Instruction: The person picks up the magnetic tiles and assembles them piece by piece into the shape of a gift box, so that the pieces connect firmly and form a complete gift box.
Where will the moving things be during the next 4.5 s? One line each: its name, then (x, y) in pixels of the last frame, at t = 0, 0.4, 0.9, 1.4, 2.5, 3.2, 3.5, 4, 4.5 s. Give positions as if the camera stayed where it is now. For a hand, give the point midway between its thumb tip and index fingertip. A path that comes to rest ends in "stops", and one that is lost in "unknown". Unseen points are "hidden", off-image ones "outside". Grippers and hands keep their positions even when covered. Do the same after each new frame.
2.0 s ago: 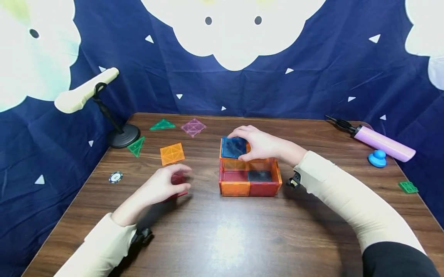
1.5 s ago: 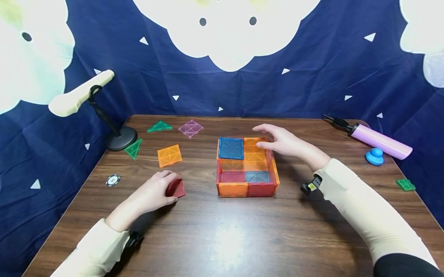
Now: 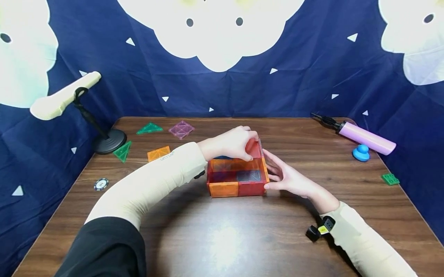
orange square magnetic tile: (159, 155) (159, 155) (159, 155) (159, 155) (166, 153) (206, 155) (221, 168) (223, 168) (222, 164)
left hand: (250, 151) (249, 151) (250, 151) (182, 126) (161, 156) (205, 160) (220, 173) (222, 175) (196, 135)

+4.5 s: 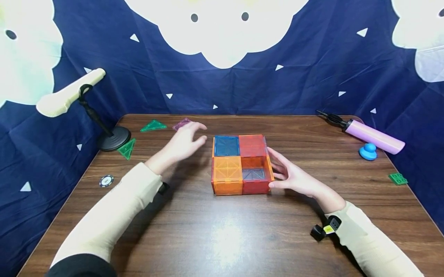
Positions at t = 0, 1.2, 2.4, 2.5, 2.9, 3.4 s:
purple square magnetic tile: (182, 125) (192, 140) (263, 168) (263, 168) (259, 166) (256, 165)
left hand: (200, 133) (186, 142) (261, 173) (260, 172) (251, 158) (213, 139)

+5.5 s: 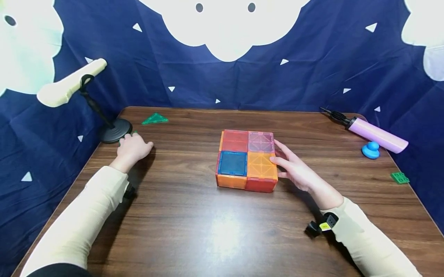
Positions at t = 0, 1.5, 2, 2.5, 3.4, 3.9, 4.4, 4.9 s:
green triangular magnetic tile: hidden (190, 147) (231, 141) (236, 145) stops
green triangular magnetic tile: (155, 119) (155, 119) (155, 119) (155, 119) (155, 119) (165, 122) (185, 146) (185, 145)
left hand: (137, 141) (177, 145) (218, 137) (226, 142) (182, 118) (163, 130) (177, 148) (175, 146)
right hand: (266, 149) (267, 158) (265, 162) stops

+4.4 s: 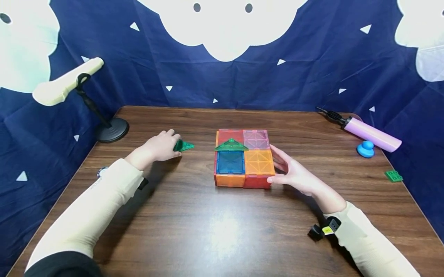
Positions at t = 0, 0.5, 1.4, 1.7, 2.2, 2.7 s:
green triangular magnetic tile: (182, 145) (183, 145) (252, 128) (261, 139) (262, 145) (258, 145)
left hand: (175, 148) (173, 145) (240, 126) (250, 137) (252, 143) (234, 122)

